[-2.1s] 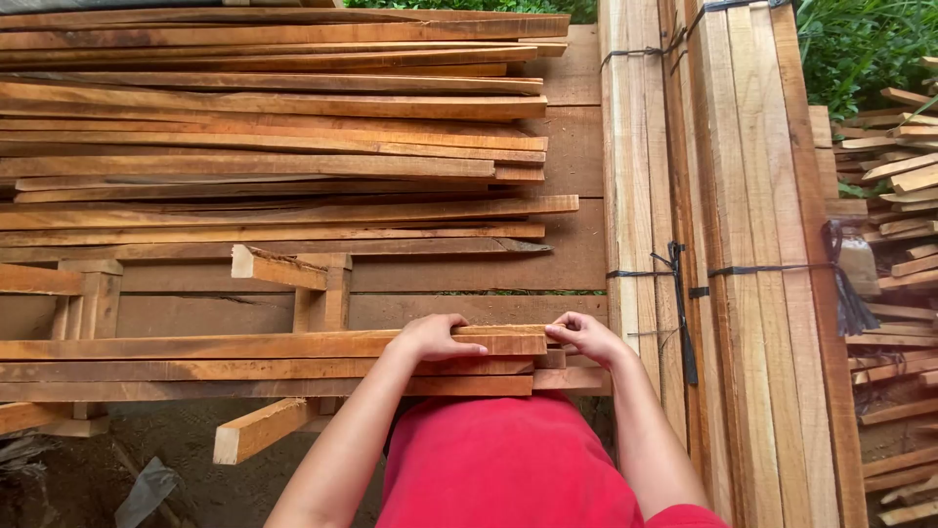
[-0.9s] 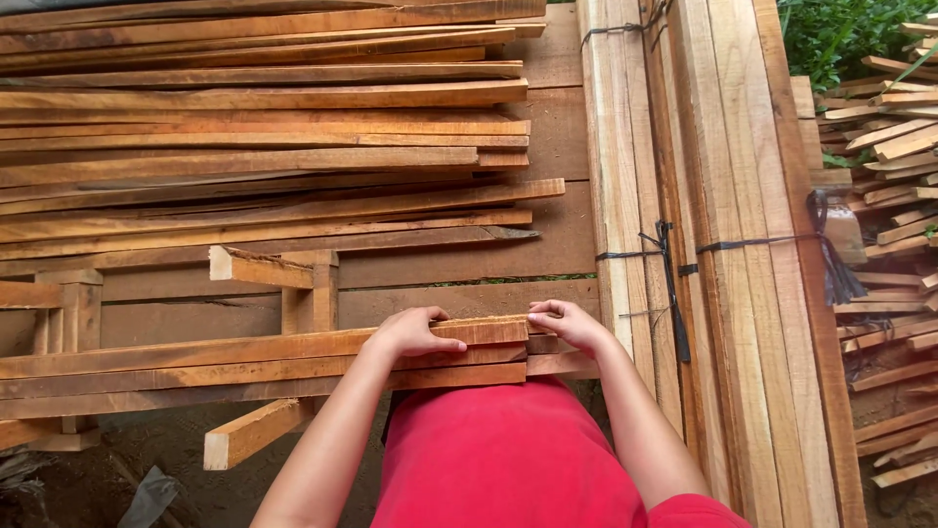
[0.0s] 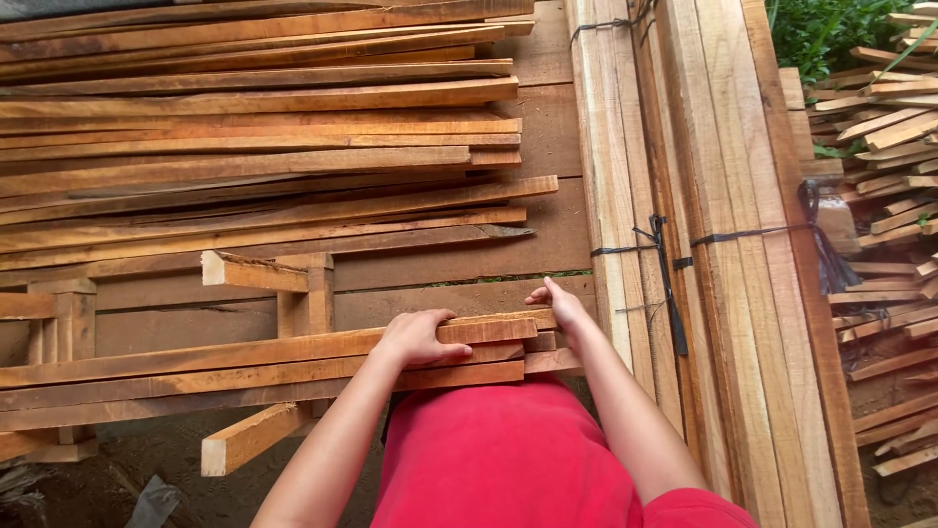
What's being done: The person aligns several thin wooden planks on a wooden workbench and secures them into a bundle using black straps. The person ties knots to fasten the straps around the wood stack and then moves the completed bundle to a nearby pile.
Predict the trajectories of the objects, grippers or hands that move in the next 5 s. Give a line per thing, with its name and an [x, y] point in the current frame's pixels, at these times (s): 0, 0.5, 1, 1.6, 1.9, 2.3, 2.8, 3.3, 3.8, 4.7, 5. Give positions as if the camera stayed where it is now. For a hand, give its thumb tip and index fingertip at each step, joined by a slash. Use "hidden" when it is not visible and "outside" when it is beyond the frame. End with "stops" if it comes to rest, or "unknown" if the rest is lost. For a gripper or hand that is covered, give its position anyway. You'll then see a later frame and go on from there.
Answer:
left hand: [464, 351]/[451, 317] [477, 336]/[478, 312] [488, 337]/[489, 313] [477, 334]/[472, 316] [454, 334]/[449, 318] [455, 333]/[451, 321] [457, 331]/[453, 320] [455, 334]/[450, 319] [456, 331]/[451, 318] [461, 359]/[452, 314] [461, 359]/[452, 314]
right hand: [550, 279]/[533, 296] [551, 279]/[534, 292] [546, 283]/[528, 293] [549, 338]/[546, 334] [574, 316]/[553, 328] [552, 345]/[548, 338] [541, 345]/[543, 336] [562, 343]/[561, 336] [557, 335]/[554, 328] [576, 330]/[572, 324] [572, 344]/[563, 319]

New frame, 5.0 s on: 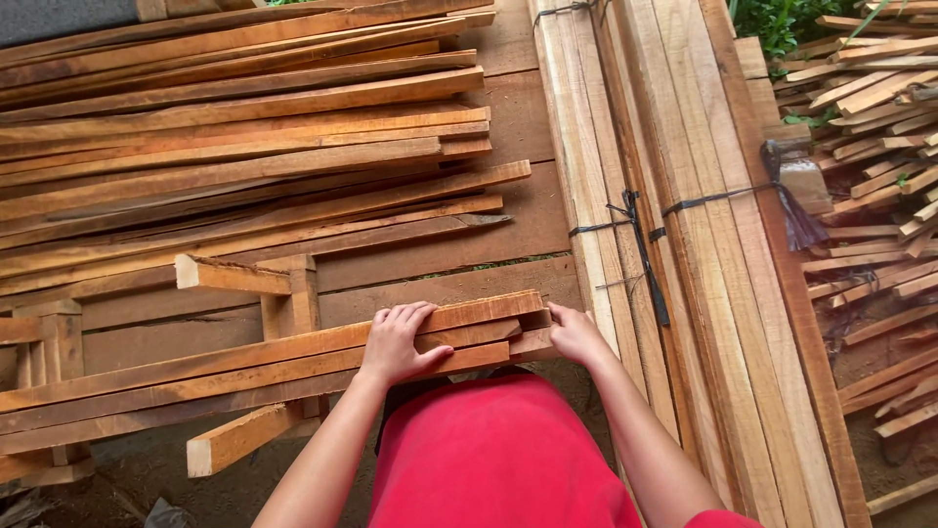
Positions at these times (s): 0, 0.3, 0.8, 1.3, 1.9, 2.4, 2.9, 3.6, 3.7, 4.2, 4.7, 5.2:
stack of thin wooden planks: [258, 375] [249, 375] [254, 373] [251, 374] [254, 372] [260, 375] [263, 373] [257, 370] [256, 370] [252, 376] [243, 376] [233, 382]
left hand: [448, 350]/[436, 307] [449, 348]/[435, 307] [450, 348]/[438, 305] [448, 341]/[437, 307] [447, 335]/[438, 303] [446, 333]/[437, 304] [446, 333]/[438, 306] [448, 378]/[439, 300] [444, 382]/[441, 301] [437, 377]/[435, 304] [437, 376]/[433, 299] [444, 372]/[434, 303]
right hand: [556, 328]/[548, 304] [554, 322]/[551, 312] [544, 321]/[544, 315] [522, 341]/[518, 326] [513, 333]/[512, 318] [513, 333]/[512, 315] [542, 333]/[543, 314] [526, 252]/[517, 280] [517, 266]/[507, 283] [565, 296]/[556, 296] [541, 292]/[542, 310] [596, 305]/[546, 309]

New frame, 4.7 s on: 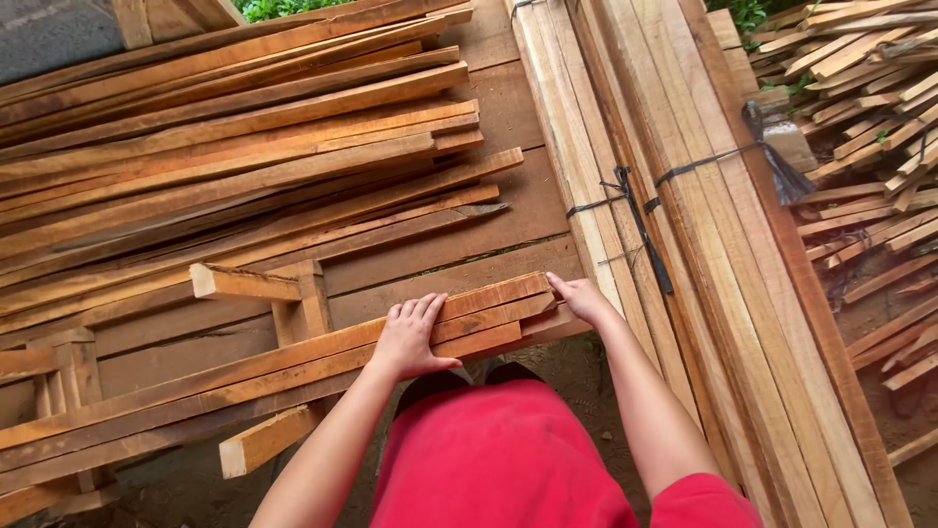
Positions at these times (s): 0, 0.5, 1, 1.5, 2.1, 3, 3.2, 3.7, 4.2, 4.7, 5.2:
left hand: [455, 368]/[444, 293] [462, 363]/[446, 297] [466, 338]/[450, 300] [466, 336]/[450, 304] [460, 366]/[450, 295] stops
right hand: [550, 279]/[552, 296] [606, 285]/[556, 294] [612, 273]/[555, 279] [521, 266]/[548, 298] [590, 321]/[572, 325] [532, 351]/[534, 337] [537, 354]/[536, 346] [549, 347]/[549, 328] [558, 343]/[552, 328] [619, 280]/[600, 277] [583, 285]/[575, 283]

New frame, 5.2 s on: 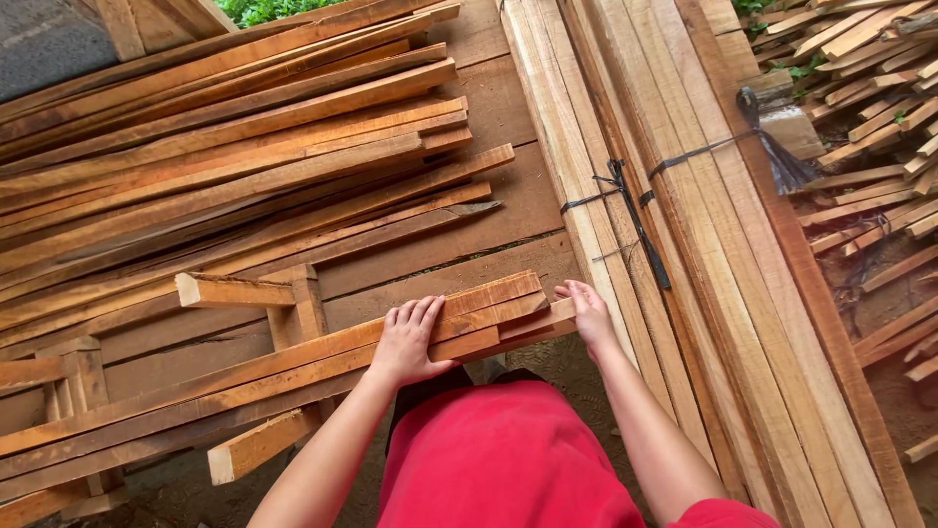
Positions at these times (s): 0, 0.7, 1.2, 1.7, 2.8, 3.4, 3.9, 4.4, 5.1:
left hand: [449, 369]/[443, 296] [450, 367]/[444, 296] [452, 370]/[443, 299] [455, 371]/[443, 299] [443, 333]/[440, 304] [447, 338]/[440, 305] [454, 375]/[438, 299] [454, 373]/[446, 298] [448, 371]/[442, 300]
right hand: [575, 283]/[568, 280] [548, 287]/[543, 289] [572, 268]/[544, 276] [544, 261]/[535, 271] [455, 358]/[449, 350] [542, 336]/[537, 328] [564, 300]/[559, 284] [544, 268]/[531, 273] [549, 264]/[536, 273]

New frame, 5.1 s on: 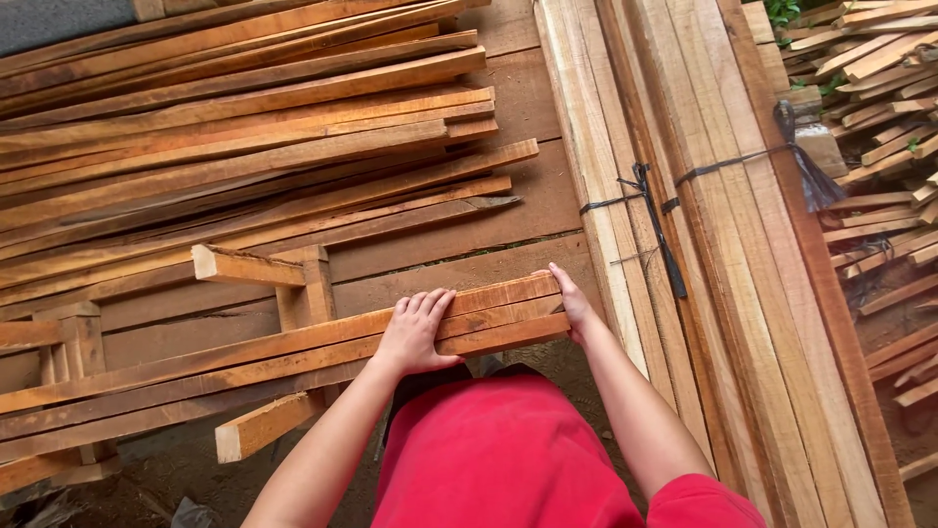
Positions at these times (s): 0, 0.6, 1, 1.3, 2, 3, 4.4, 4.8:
stack of thin wooden planks: [278, 364] [258, 371] [216, 398] [191, 394] [175, 401] [164, 397] [152, 398] [118, 406]
left hand: [454, 362]/[452, 291] [457, 369]/[453, 293] [399, 325]/[389, 298] [274, 339]/[259, 311] [246, 420]/[228, 350] [157, 434]/[139, 367] [152, 433]/[137, 362] [103, 437]/[102, 417]
right hand: [559, 264]/[543, 272] [560, 268]/[552, 270] [422, 314]/[417, 301] [352, 338]/[369, 325] [323, 357]/[358, 329] [124, 366]/[198, 368] [112, 393]/[186, 375] [109, 394]/[170, 370]

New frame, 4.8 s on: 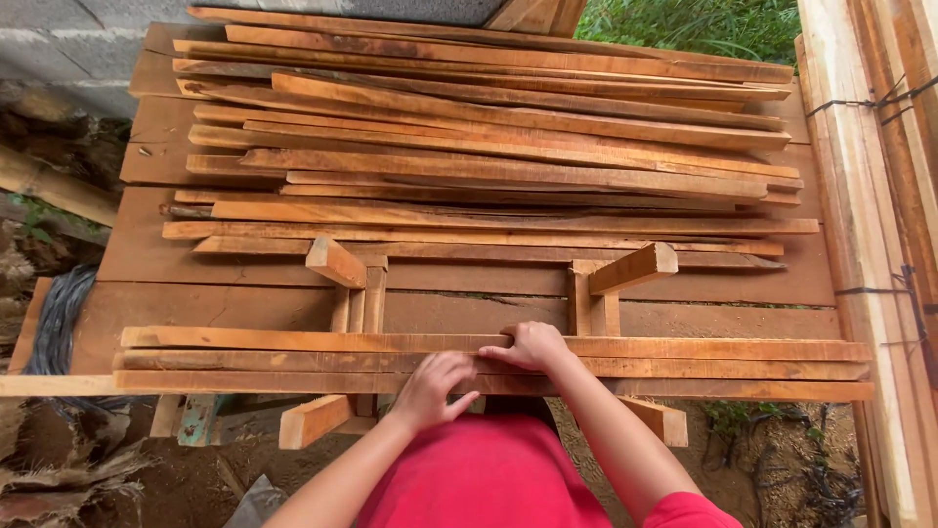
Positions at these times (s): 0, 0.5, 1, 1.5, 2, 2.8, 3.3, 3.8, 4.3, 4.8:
stack of thin wooden planks: [481, 365] [477, 366] [476, 364] [476, 364] [481, 361] [487, 315] [477, 319] [463, 315] stops
left hand: [477, 393]/[474, 373] [470, 380]/[484, 381] [470, 376]/[484, 375] [468, 375]/[484, 375] [398, 369]/[408, 383] [386, 297]/[403, 342] [463, 334]/[474, 337] [467, 326]/[479, 325] [460, 328]/[471, 327] [439, 301]/[448, 309]
right hand: [484, 353]/[506, 342] [483, 363]/[502, 339] [486, 366]/[507, 345] [478, 363]/[502, 328] [592, 374]/[577, 401] [573, 313]/[571, 340] [488, 296]/[503, 277] [488, 306]/[498, 294] [482, 311]/[493, 293] [470, 316]/[481, 303]

